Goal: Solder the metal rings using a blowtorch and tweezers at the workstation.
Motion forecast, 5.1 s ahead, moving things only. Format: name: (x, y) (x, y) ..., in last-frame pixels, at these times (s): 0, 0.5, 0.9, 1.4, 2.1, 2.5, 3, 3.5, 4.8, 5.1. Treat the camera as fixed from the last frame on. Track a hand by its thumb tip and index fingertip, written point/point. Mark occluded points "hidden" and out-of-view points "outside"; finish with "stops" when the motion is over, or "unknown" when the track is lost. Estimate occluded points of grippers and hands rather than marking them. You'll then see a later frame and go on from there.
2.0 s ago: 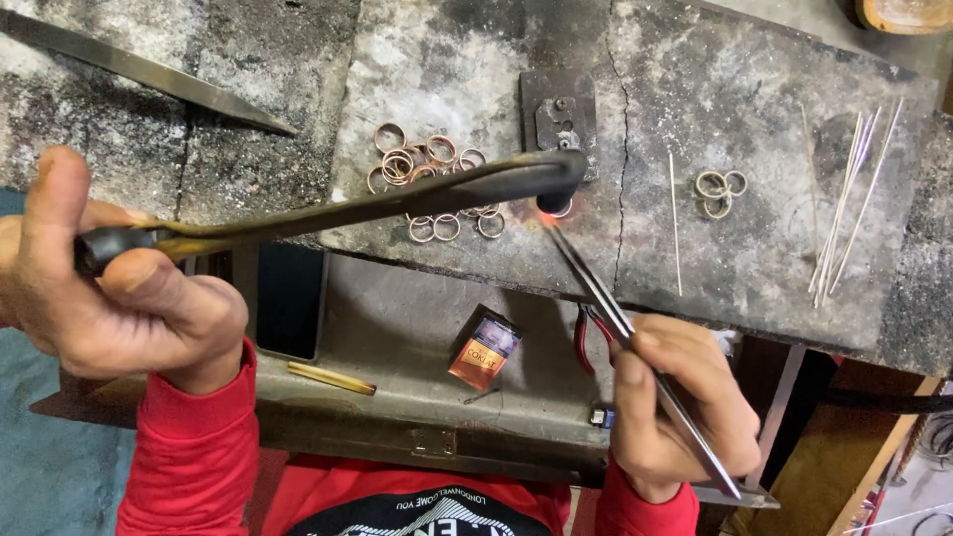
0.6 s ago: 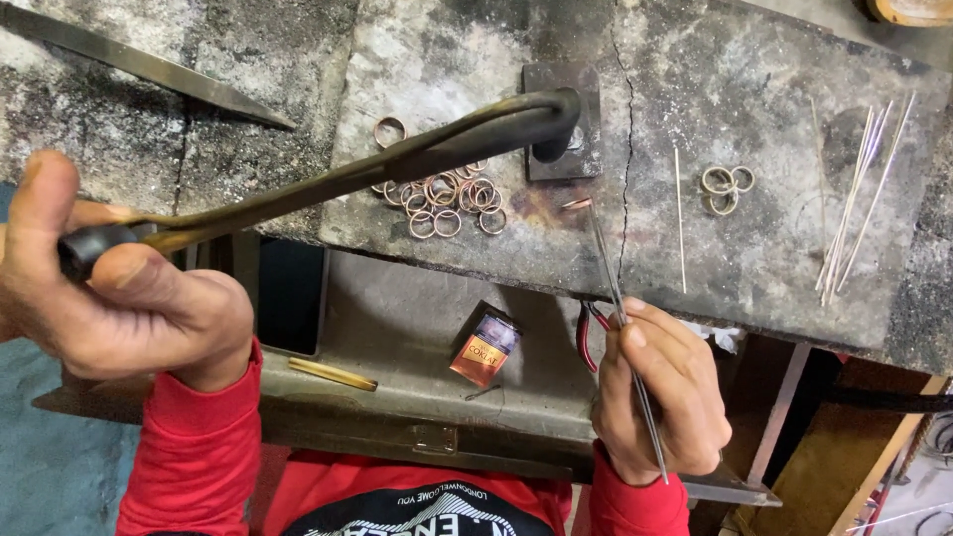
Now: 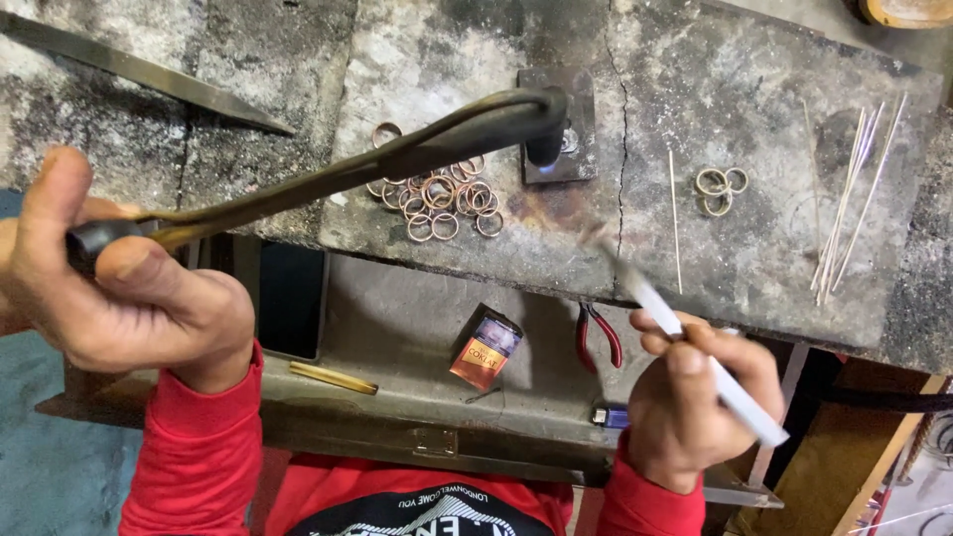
metal ring: (591, 234) (619, 287) (614, 293) (600, 255) (586, 237) (576, 225) (501, 208) hidden hidden hidden
metal ring: (715, 201) (715, 201) (715, 201) (715, 201) (715, 201) (715, 201) (715, 201) (715, 201) (602, 207) (592, 218)
left hand: (113, 262)/(69, 166) (127, 258)/(89, 161) (133, 253)/(94, 162) (130, 254)/(95, 163) (159, 284)/(130, 189) (141, 268)/(93, 169) (107, 247)/(10, 176) (100, 268)/(127, 307) (113, 265)/(66, 191) (141, 260)/(106, 190)
right hand: (689, 345)/(707, 336) (737, 352)/(730, 344) (748, 355)/(728, 345) (746, 349)/(721, 355) (699, 326)/(699, 331) (698, 343)/(695, 336) (611, 325)/(621, 296) (846, 360)/(855, 359) (603, 361)/(612, 355) (655, 394)/(663, 380)

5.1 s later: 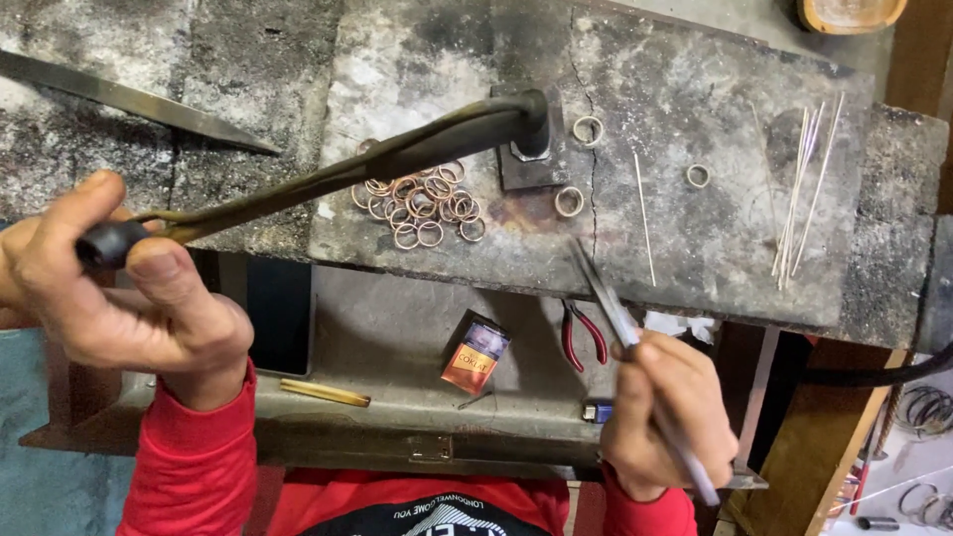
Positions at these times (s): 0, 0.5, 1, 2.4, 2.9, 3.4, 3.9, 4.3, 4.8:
left hand: (145, 247)/(106, 186) (137, 247)/(105, 184) (117, 259)/(87, 190) (223, 261)/(169, 204) (230, 274)/(173, 207) (224, 276)/(172, 208) (207, 279)/(140, 202) (210, 290)/(118, 201) (305, 276)/(232, 197)
right hand: (635, 362)/(642, 348) (681, 305)/(685, 295) (686, 272)/(695, 269) (638, 312)/(649, 297) (651, 324)/(660, 312) (642, 331)/(654, 326) (632, 331)/(643, 331) (633, 337)/(641, 330) (622, 330)/(633, 324)

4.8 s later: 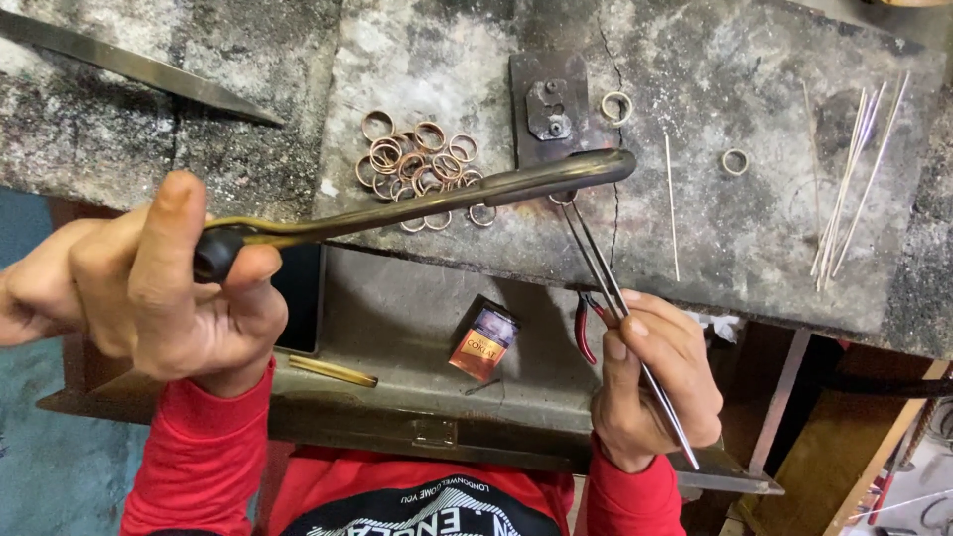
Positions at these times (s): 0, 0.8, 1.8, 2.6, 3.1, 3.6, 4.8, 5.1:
left hand: (266, 270)/(189, 183) (196, 266)/(124, 182) (168, 285)/(75, 188) (149, 287)/(51, 188) (141, 274)/(63, 170) (195, 263)/(117, 178) (158, 291)/(66, 189) (155, 292)/(63, 195)

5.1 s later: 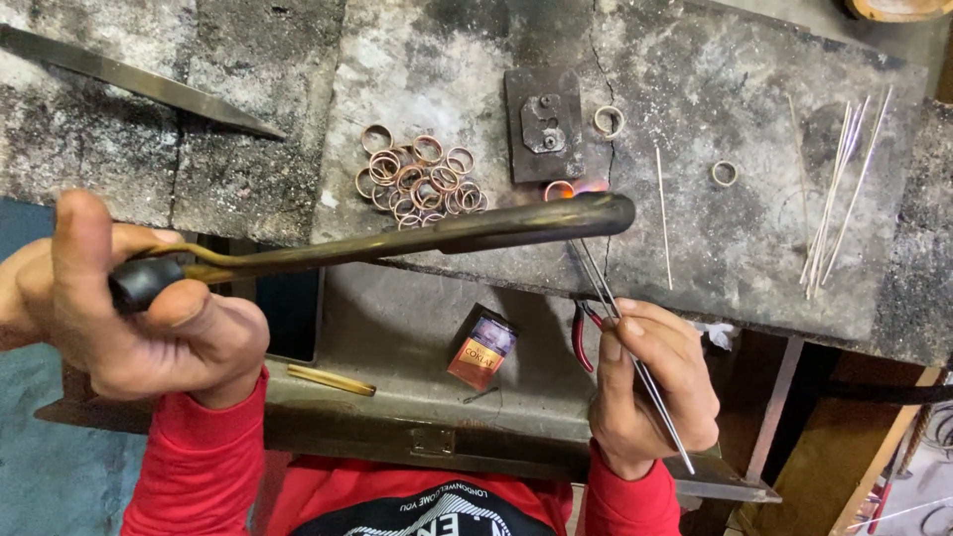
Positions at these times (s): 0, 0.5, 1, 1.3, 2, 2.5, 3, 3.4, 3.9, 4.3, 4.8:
left hand: (166, 299)/(77, 203) (114, 291)/(28, 195) (118, 298)/(31, 199) (66, 285)/outside (86, 278)/(8, 185) (140, 275)/(69, 181) (201, 266)/(134, 184) (222, 267)/(163, 191) (195, 268)/(132, 192) (160, 288)/(90, 206) (64, 285)/(20, 209)
right hand: (614, 335)/(627, 330) (614, 333)/(628, 329) (620, 341)/(631, 335) (612, 343)/(628, 332) (666, 312)/(674, 304) (618, 345)/(634, 340) (617, 341)/(637, 337) (615, 338)/(631, 333) (617, 337)/(628, 334) (626, 347)/(644, 340) (635, 308)/(649, 303)

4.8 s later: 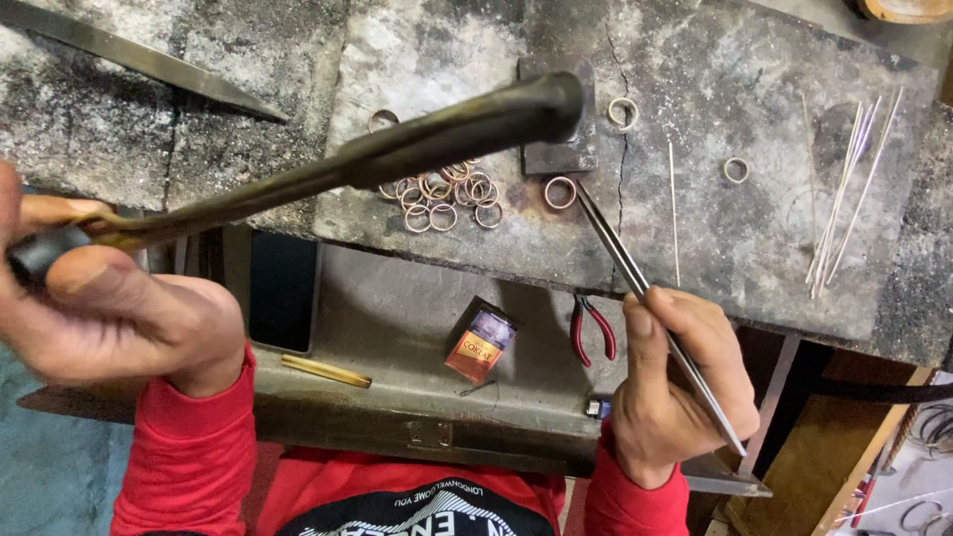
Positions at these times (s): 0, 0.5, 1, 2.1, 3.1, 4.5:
left hand: (62, 269)/(12, 187) (127, 264)/(63, 174) (135, 266)/(71, 174) (211, 247)/(162, 177) (122, 278)/(25, 184) (118, 283)/(43, 183)
right hand: (645, 303)/(658, 298) (629, 328)/(644, 320) (635, 340)/(653, 333) (627, 336)/(638, 331) (627, 338)/(638, 331) (606, 337)/(619, 336)

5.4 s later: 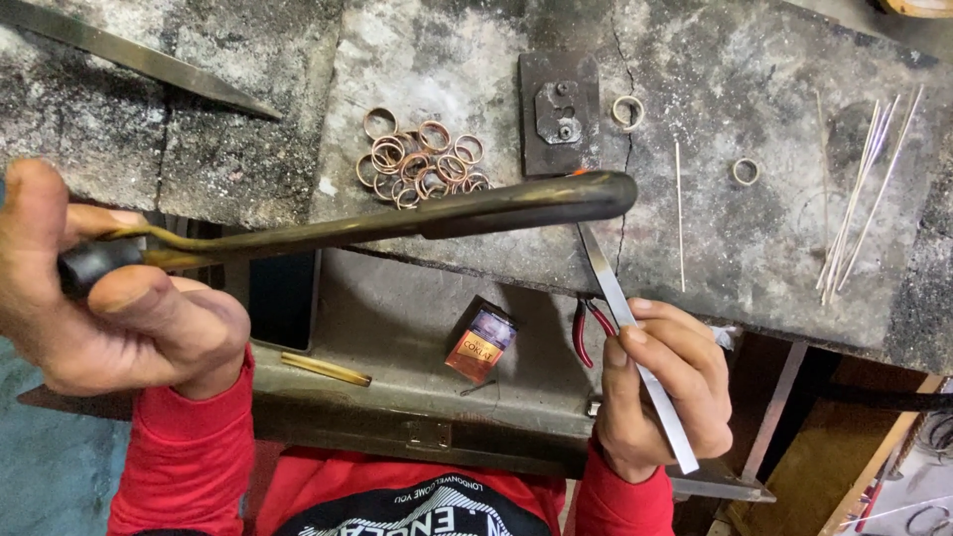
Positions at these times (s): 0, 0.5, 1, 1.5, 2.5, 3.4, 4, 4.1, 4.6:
left hand: (113, 286)/(39, 182) (96, 290)/(18, 189) (119, 285)/(40, 181) (66, 267)/(3, 175) (112, 255)/(31, 152) (132, 275)/(59, 171) (117, 278)/(39, 180) (118, 284)/(41, 181) (155, 273)/(80, 179)
right hand: (619, 340)/(630, 337) (644, 345)/(657, 336) (641, 340)/(654, 334) (647, 354)/(660, 343) (684, 321)/(687, 308) (647, 346)/(670, 344) (638, 345)/(654, 342) stops

